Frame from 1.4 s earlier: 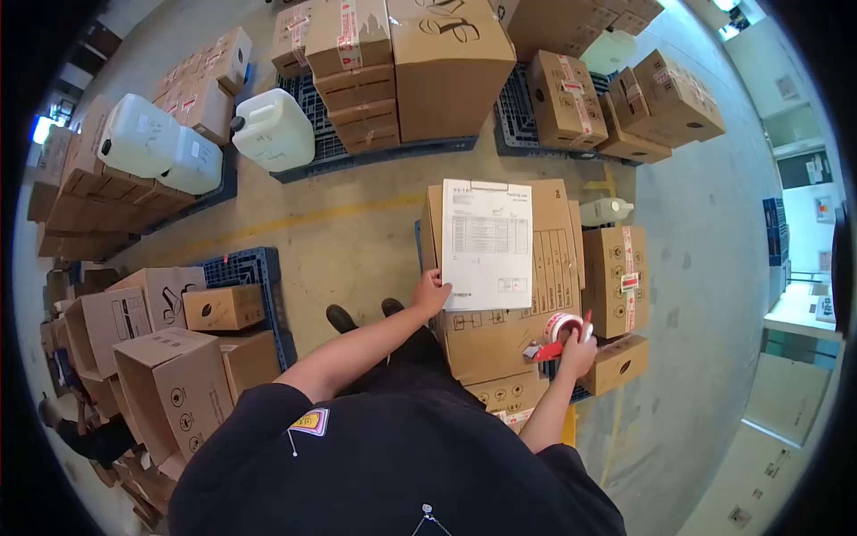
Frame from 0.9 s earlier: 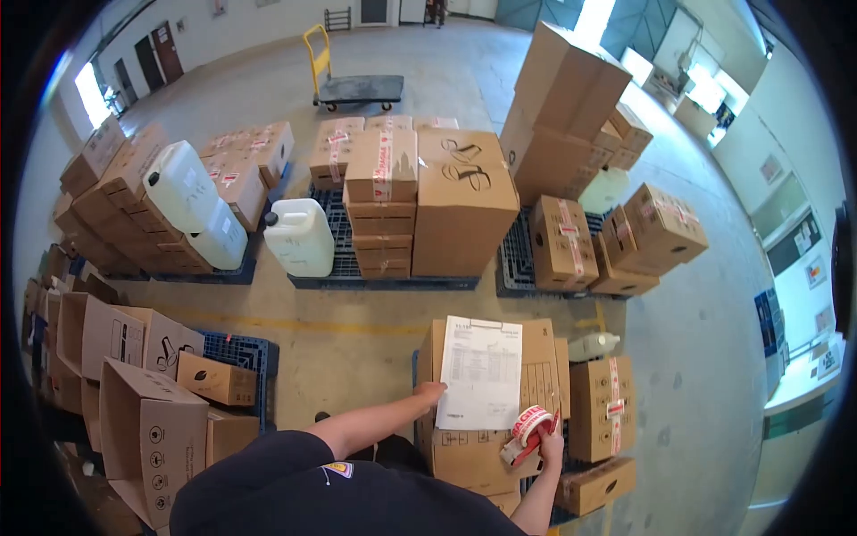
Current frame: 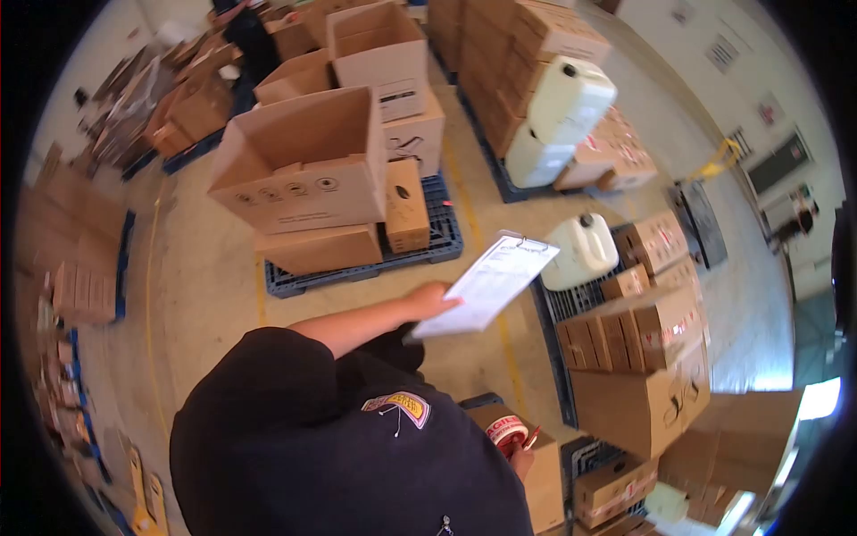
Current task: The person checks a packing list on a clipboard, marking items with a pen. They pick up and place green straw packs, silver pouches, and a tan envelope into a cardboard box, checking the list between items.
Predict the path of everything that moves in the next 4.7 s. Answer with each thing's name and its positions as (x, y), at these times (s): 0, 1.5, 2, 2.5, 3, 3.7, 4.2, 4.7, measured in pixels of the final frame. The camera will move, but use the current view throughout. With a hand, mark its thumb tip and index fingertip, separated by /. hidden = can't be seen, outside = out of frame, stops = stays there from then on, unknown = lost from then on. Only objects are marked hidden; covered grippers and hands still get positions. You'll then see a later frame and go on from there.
clipboard with packing lists: (487, 285) hidden (462, 261) (468, 243) (532, 249) (507, 232) (484, 227) (405, 149)
red tape dispenser: (508, 435) (448, 89) (423, 96) stops
packing list sheets: hidden (375, 107) (375, 107) (375, 107) (378, 112) (391, 85) (351, 34) (431, 62)
red pen: hidden hidden hidden (374, 29) hidden hidden (355, 15) outside
white marker with black cap: (530, 440) hidden hidden hidden hidden hidden hidden (416, 5)
left hand: (463, 303)/(458, 298) (448, 341)/(441, 344) (537, 329)/(527, 340) (498, 241)/(495, 254) (556, 243)/(557, 255) (538, 221)/(537, 233) (512, 225)/(510, 235) (433, 162)/(424, 172)
right hand: (516, 437)/(517, 441) (452, 95)/(455, 99) (427, 101)/(433, 103) (380, 27)/(375, 29) (353, 143)/(349, 148) (402, 95)/(403, 99) (363, 17)/(358, 15) (425, 17)/(414, 21)

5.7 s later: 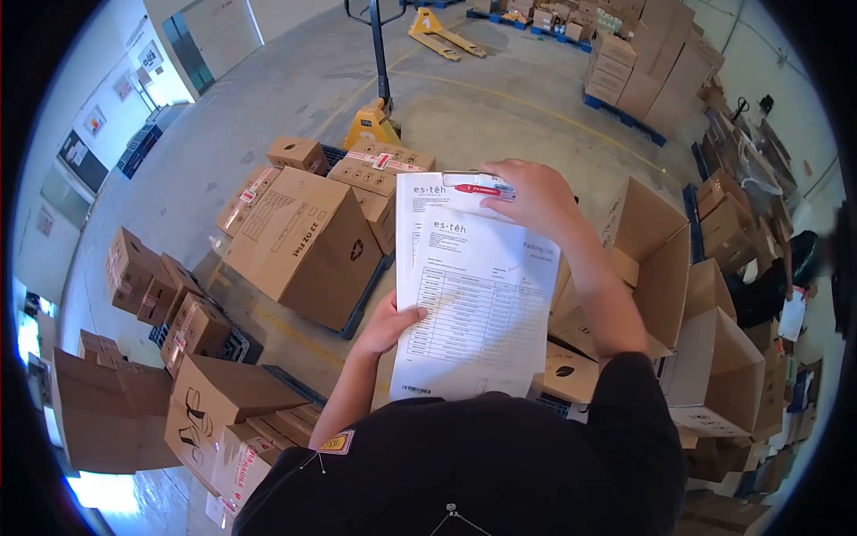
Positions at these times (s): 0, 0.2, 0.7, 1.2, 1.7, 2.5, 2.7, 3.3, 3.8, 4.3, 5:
clipboard with packing lists: (462, 275) (483, 242) (538, 170) (537, 136) (490, 114) (477, 150) (476, 148) (465, 145) (481, 211) (445, 320) (459, 333)
packing list sheets: (475, 306) (492, 272) (536, 183) (534, 150) (489, 125) (477, 150) (476, 148) (465, 143) (484, 209) (443, 320) (469, 335)
red pen: (479, 190) (499, 175) (553, 121) (552, 103) (507, 81) hidden hidden (487, 205) (492, 312) (525, 415) (535, 426)
white marker with black cap: (501, 192) (511, 170) (568, 115) (568, 96) (520, 76) hidden hidden hidden hidden (423, 311) (445, 320)
small box with leaf logo: (568, 373) (568, 373) (568, 373) (568, 373) (568, 373) (568, 373) (568, 373) (568, 373) (568, 373) (568, 373) (546, 388)
left hand: (425, 313)/(429, 288) (439, 275)/(442, 252) (492, 172)/(498, 164) (496, 129)/(502, 132) (455, 98)/(462, 106) (455, 107)/(470, 123) (451, 105)/(465, 120) (437, 104)/(453, 116) (470, 184)/(471, 195) (437, 308)/(434, 313) (457, 316)/(448, 321)
right hand: (494, 201)/(494, 169) (514, 180)/(510, 158) (564, 123)/(570, 112) (569, 102)/(570, 92) (523, 82)/(526, 72) (483, 154)/(484, 160) (490, 167)/(488, 170) (503, 196)/(478, 206) (510, 301)/(486, 315) (528, 412)/(521, 414) (540, 416)/(535, 427)

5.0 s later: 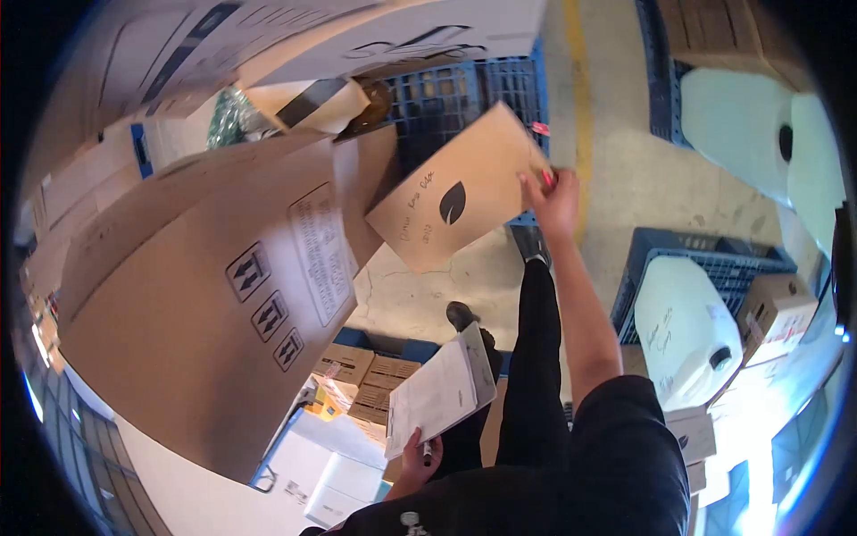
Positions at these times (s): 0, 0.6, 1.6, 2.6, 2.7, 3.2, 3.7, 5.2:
clipboard with packing lists: (439, 391) (443, 383) (431, 422) outside outside outside outside outside
packing list sheets: (433, 394) (436, 383) (425, 424) outside outside outside outside outside
red pen: (548, 180) (560, 244) (531, 446) outside outside outside hidden hidden
small box with leaf logo: (458, 194) (484, 204) (473, 232) stops
left hand: (417, 431)/(429, 432) (411, 418)/(418, 417) (407, 443)/(416, 435) outside outside outside outside outside
right hand: (524, 181)/(550, 174) (545, 237)/(569, 237) (519, 443)/(522, 413) outside outside outside outside unknown

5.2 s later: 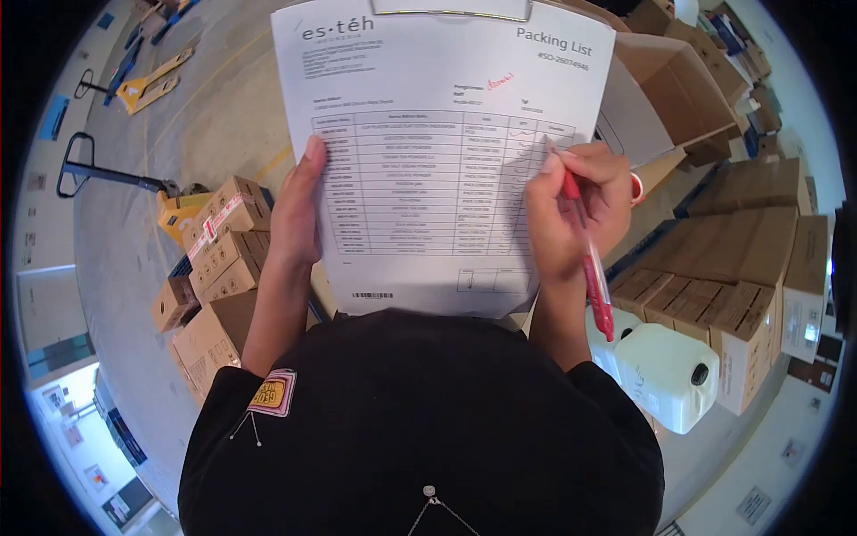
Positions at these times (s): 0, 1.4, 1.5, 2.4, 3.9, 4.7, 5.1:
clipboard with packing lists: (437, 163) (224, 116) (217, 105) (230, 97) (295, 15) (346, 75) (360, 153)
packing list sheets: (437, 163) (224, 116) (217, 105) (230, 97) (295, 15) (346, 75) (360, 153)
red pen: (583, 244) (458, 99) (461, 98) (358, 158) (363, 84) (389, 204) (386, 315)
large empty cardboard box: hidden (494, 79) (487, 79) (376, 114) (347, 75) stops
left hand: (308, 137)/(353, 135) (172, 137)/(191, 129) (169, 121)/(187, 116) (185, 111)/(203, 104) (251, 11)/(271, 7) (324, 23)/(349, 32) (340, 83)/(370, 99)
right hand: (544, 163)/(569, 163) (470, 85)/(481, 78) (458, 105)/(467, 105) (350, 162)/(359, 163) (358, 89)/(362, 88) (409, 194)/(415, 195) (405, 333)/(432, 332)

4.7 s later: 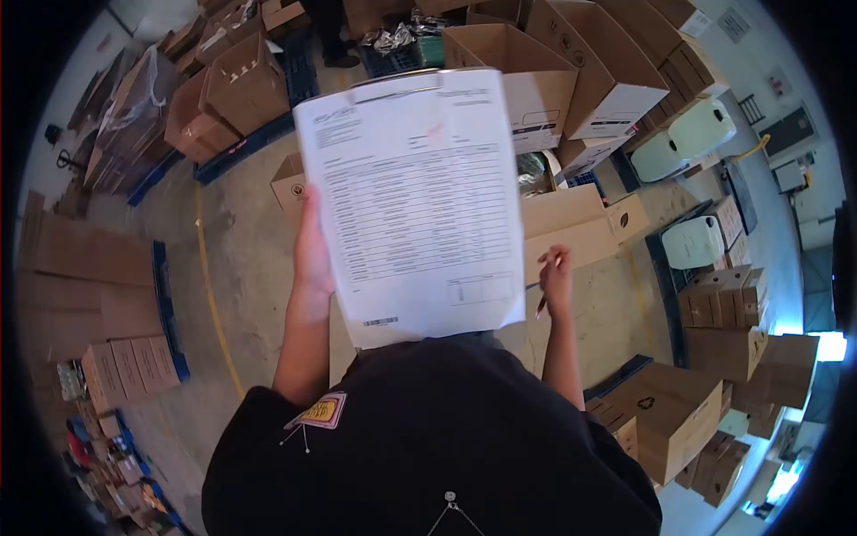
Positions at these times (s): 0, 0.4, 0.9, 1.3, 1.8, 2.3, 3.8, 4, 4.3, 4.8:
clipboard with packing lists: (418, 209) (568, 219) (593, 215) (590, 204) (589, 205) (566, 213) (620, 222) (631, 226) (628, 228) (637, 250)
packing list sheets: (418, 209) (568, 219) (593, 215) (590, 204) (589, 205) (578, 214) (633, 113) (621, 114) (644, 131) (648, 135)
red pen: (548, 285) (695, 284) (683, 281) (659, 280) (680, 277) (642, 280) (766, 131) (740, 170) (688, 228) hidden
left hand: (309, 190)/(349, 175) (477, 179)/(510, 168) (517, 189)/(536, 171) (513, 184)/(536, 165) (517, 178)/(538, 162) (497, 177)/(511, 168) (578, 186)/(576, 184) (592, 195)/(586, 193) (597, 204)/(595, 206) (629, 236)/(616, 225)
right hand: (549, 256)/(551, 249) (718, 256)/(718, 228) (659, 259)/(669, 248) (631, 257)/(644, 250) (656, 241)/(668, 233) (626, 302)/(632, 269) (733, 96)/(730, 93) (664, 127)/(652, 121) (677, 188)/(653, 180) (661, 226)/(642, 211)

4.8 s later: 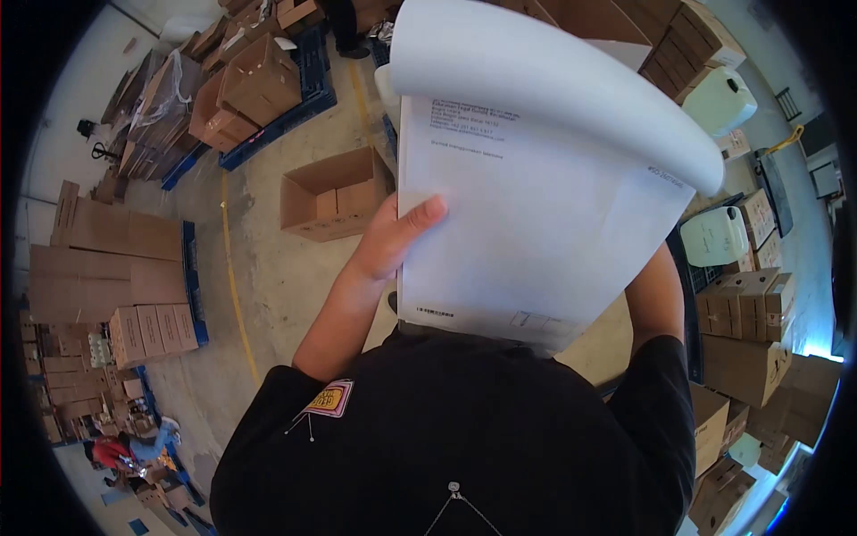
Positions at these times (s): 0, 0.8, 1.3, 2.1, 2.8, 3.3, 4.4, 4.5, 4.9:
clipboard with packing lists: (520, 221) (476, 197) (465, 195) (456, 189) (348, 165) (363, 267) (377, 307) (388, 305) (461, 345)
packing list sheets: (556, 80) (483, 71) (467, 69) (450, 66) (377, 83) (391, 290) (377, 307) (388, 305) (461, 345)
red pen: hidden hidden (573, 312) (569, 307) (579, 231) (493, 225) (506, 260) (512, 254) (494, 238)
cardboard box of silver pouches: (575, 192) (575, 192) (575, 192) (575, 192) (575, 192) (529, 198) (525, 224) (528, 220) (544, 210)
left hand: (432, 198)/(455, 189) (408, 193)/(419, 192) (398, 187)/(413, 184) (386, 187)/(400, 178) (329, 206)/(326, 192) (342, 303)/(346, 288) (347, 318)/(353, 321) (365, 316)/(366, 322) (459, 337)/(447, 342)
right hand: (588, 194)/(563, 177) (532, 231)/(519, 226) (543, 284)/(554, 272) (535, 279)/(544, 278) (563, 224)/(561, 218) (506, 223)/(505, 212) (507, 270)/(510, 272) (514, 264)/(517, 266) (504, 246)/(511, 244)

